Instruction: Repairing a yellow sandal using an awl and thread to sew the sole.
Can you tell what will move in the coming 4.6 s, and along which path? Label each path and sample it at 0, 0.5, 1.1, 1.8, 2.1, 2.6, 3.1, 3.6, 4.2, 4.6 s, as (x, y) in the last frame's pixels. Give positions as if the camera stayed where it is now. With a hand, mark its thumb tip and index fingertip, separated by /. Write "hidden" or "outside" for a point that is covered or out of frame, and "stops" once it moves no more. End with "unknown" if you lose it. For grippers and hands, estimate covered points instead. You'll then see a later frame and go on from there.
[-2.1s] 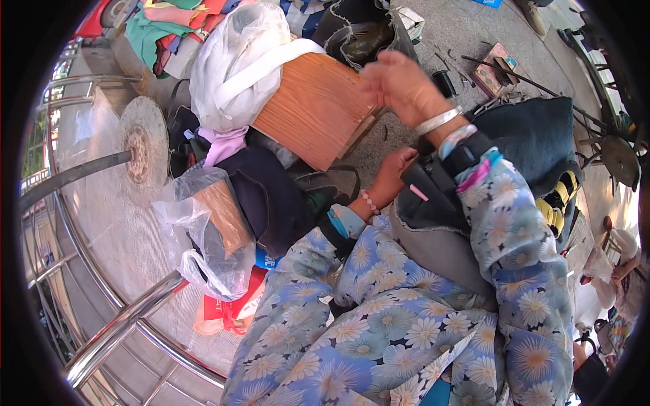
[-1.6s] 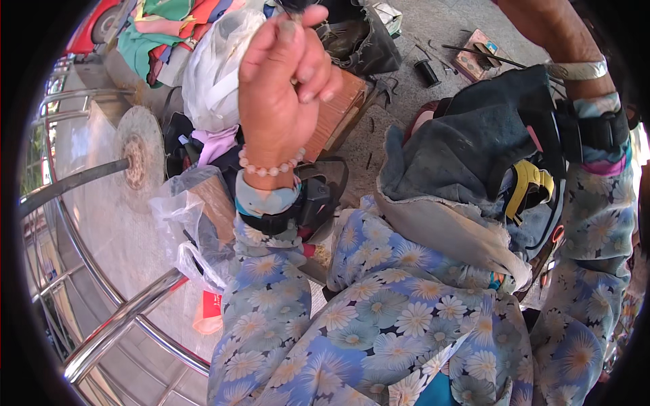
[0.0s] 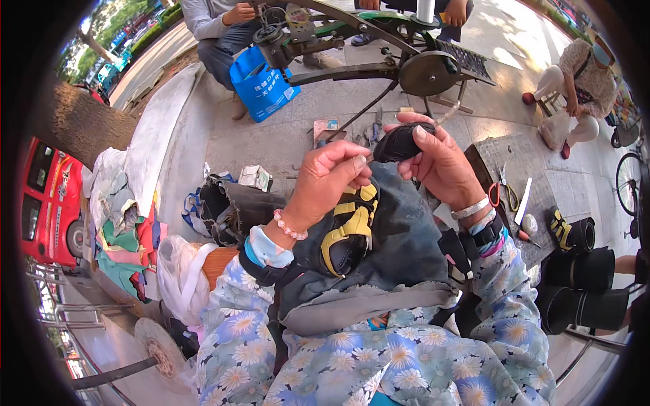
black thread spool on a stick: (403, 142) (482, 164) (484, 256) (489, 297) (493, 303) (500, 239) (485, 216) stops
left hand: (358, 160)/(366, 152) (352, 170)/(356, 170) (375, 203)/(373, 204) (383, 237)/(382, 235) (387, 245)/(385, 242) (362, 213)/(363, 210) (390, 244)/(391, 237) (268, 191)/(277, 192) (194, 180)/(206, 175) (197, 180)/(210, 174)
right hand: (415, 134)/(399, 123) (485, 166)/(485, 145) (477, 267)/(484, 249) (497, 297)/(491, 292) (502, 301)/(493, 295) (491, 248)/(499, 224) (413, 274)/(405, 223) (528, 191)/(524, 191) (573, 184)/(555, 183) (588, 179)/(575, 174)

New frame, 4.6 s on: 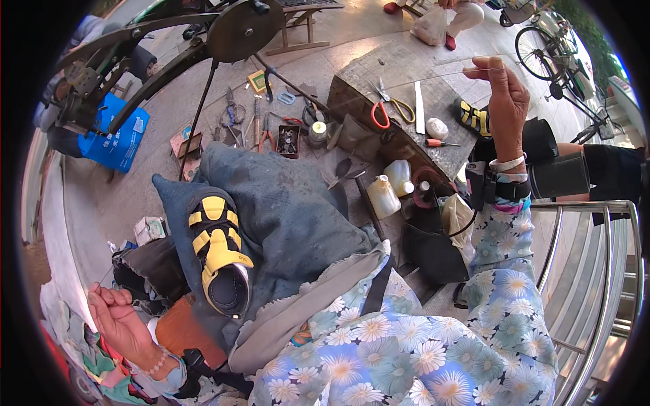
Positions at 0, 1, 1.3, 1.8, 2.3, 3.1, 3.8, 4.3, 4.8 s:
yellow and black sandal: (219, 251) (219, 251) (219, 251) (219, 251) (219, 251) (237, 245) (265, 242) (267, 239) (261, 241)
metal awl with loop handle: hidden hidden hidden hidden hidden hidden (197, 169) (228, 175) (219, 183)
left hand: (91, 296)/(96, 281) (204, 251)/(212, 260) (183, 267)/(191, 239) (181, 267)/(187, 259) (183, 281)/(184, 296) (237, 276)/(223, 257) (208, 190)/(208, 189) (245, 195)/(245, 188) (221, 190)/(215, 191)
right hand: (496, 60)/(474, 59) (265, 278)/(244, 268) (251, 262)/(256, 275) (280, 253)/(286, 263) (364, 177)/(330, 156) (216, 191)/(218, 158) (257, 199)/(263, 163) (256, 202)/(264, 168) (246, 198)/(250, 163)

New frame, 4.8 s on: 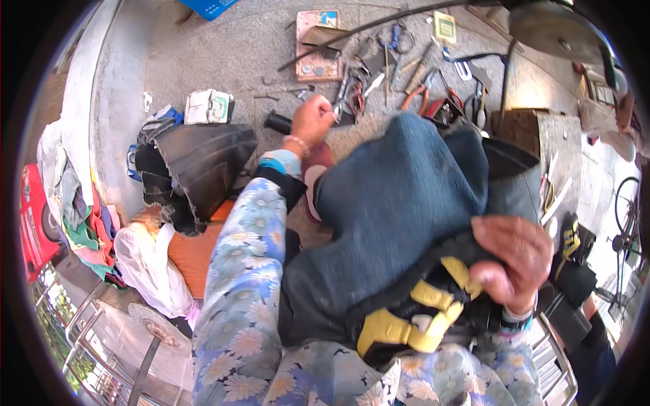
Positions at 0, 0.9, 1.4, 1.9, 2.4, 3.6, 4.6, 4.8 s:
yellow and black sandal: (425, 304) (392, 268) (395, 274) (404, 264) (422, 239) (392, 214) (386, 223) (390, 221)
metal awl with loop handle: (337, 107) (289, 262) (323, 272) (327, 284) (349, 263) (347, 257) (350, 256) (350, 250)
left hand: (334, 116)/(327, 111) (311, 276)/(319, 263) (345, 301)/(346, 277) (358, 315)/(354, 285) (374, 299)/(373, 271) (371, 285)/(355, 258) (376, 278)/(362, 271) (372, 275)/(356, 266)
right hand: (460, 278)/(484, 230) (493, 285)/(480, 275) (404, 347)/(384, 311) (403, 326)/(387, 317) (416, 304)/(402, 284) (392, 303)/(390, 290) (457, 263)/(448, 257) (461, 262)/(447, 252)

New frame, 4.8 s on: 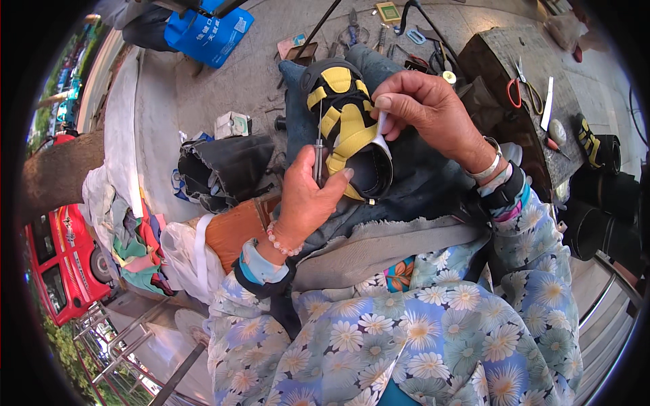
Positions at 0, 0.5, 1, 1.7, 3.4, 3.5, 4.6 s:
yellow and black sandal: (347, 127) (349, 128) (351, 125) (364, 118) (384, 124) (386, 121) (362, 120)
metal awl with loop handle: (318, 152) (319, 150) (319, 149) (312, 164) hidden hidden hidden
left hand: (346, 174)/(331, 169) (354, 172)/(337, 167) (358, 172)/(339, 166) (314, 165)/(334, 164) (149, 361)/(154, 343) (151, 365)/(157, 346) (190, 391)/(213, 384)
right hand: (377, 101)/(372, 107) (389, 125)/(387, 115) (389, 144)/(385, 125) (369, 190)/(374, 170) (383, 172)/(379, 169) (385, 171)/(380, 168) (364, 174)/(362, 170)

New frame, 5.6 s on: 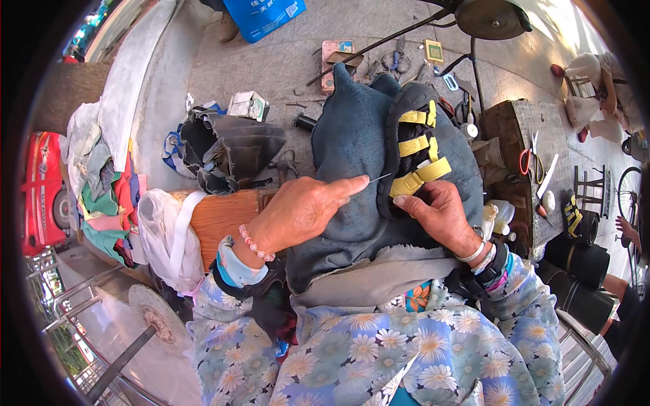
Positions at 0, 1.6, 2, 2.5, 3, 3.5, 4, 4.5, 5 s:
yellow and black sandal: (414, 150) (412, 151) (420, 149) (426, 156) stops
metal awl with loop handle: (364, 183) (374, 188) (367, 176) (346, 174) (346, 174) (346, 174) (361, 175) (378, 178) (386, 179)
left hand: (340, 203)/(363, 180) (369, 192)/(383, 183) (339, 188)/(366, 176) (404, 266)/(441, 254) (401, 281)/(410, 266) (422, 270)/(420, 267) (349, 179)/(359, 167) (363, 183)/(366, 178) (372, 186)/(369, 181)
right hand: (398, 203)/(398, 194) (398, 200)/(393, 182) (407, 221)/(404, 198) (415, 321)/(426, 305) (439, 283)/(430, 274) (471, 281)/(464, 283) (426, 205)/(420, 198) (423, 192)/(418, 188) (424, 191)/(409, 176)

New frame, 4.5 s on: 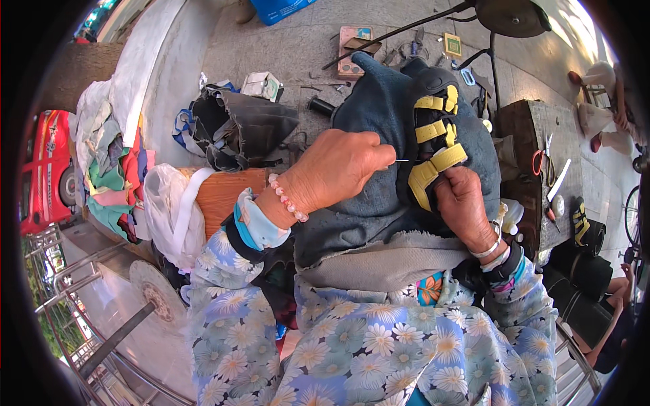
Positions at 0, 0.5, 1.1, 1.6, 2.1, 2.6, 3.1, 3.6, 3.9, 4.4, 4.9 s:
metal awl with loop handle: (391, 160) (400, 162) (404, 163) (362, 168) (323, 174) (320, 174) (321, 179) (322, 179) (322, 174) (322, 167) (314, 157)
left hand: (375, 164)/(379, 160) (384, 169)/(382, 163) (388, 175)/(386, 169) (396, 173)/(395, 164) (404, 175)/(393, 166) (404, 177)/(392, 168) (392, 176)/(392, 168) (385, 177)/(392, 170) (390, 174)/(396, 167) (402, 173)/(396, 164) (400, 168)/(382, 162)
right hand: (436, 179)/(430, 175) (436, 179)/(422, 162) (437, 188)/(425, 183) (440, 189)/(428, 181) (440, 193)/(432, 185) (446, 192)/(429, 181) (443, 194)/(429, 180) (447, 196)/(430, 180) (442, 194)/(429, 176) (437, 194)/(429, 189) (426, 193)/(425, 192)

